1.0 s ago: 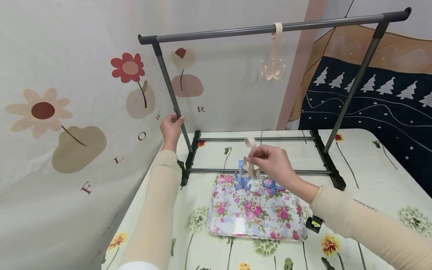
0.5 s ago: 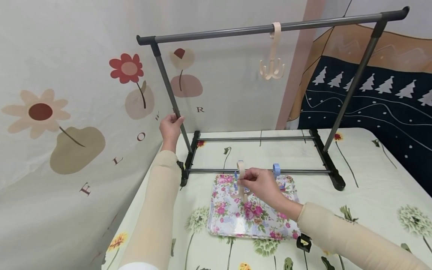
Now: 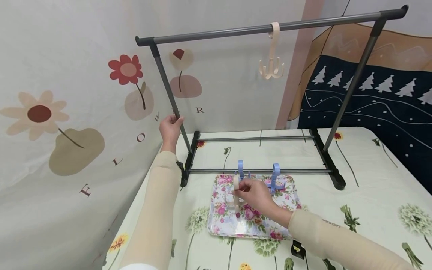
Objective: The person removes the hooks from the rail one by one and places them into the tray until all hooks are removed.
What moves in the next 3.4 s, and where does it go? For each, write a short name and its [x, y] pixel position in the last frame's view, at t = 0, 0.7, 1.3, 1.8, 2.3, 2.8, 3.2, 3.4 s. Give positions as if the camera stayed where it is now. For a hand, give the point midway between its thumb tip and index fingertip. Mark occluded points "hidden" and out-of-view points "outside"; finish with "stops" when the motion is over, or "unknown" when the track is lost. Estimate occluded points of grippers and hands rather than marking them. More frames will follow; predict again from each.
right hand: [230, 194] [228, 199] [234, 191] [246, 155] [266, 103] [275, 67] [274, 50] [272, 46]

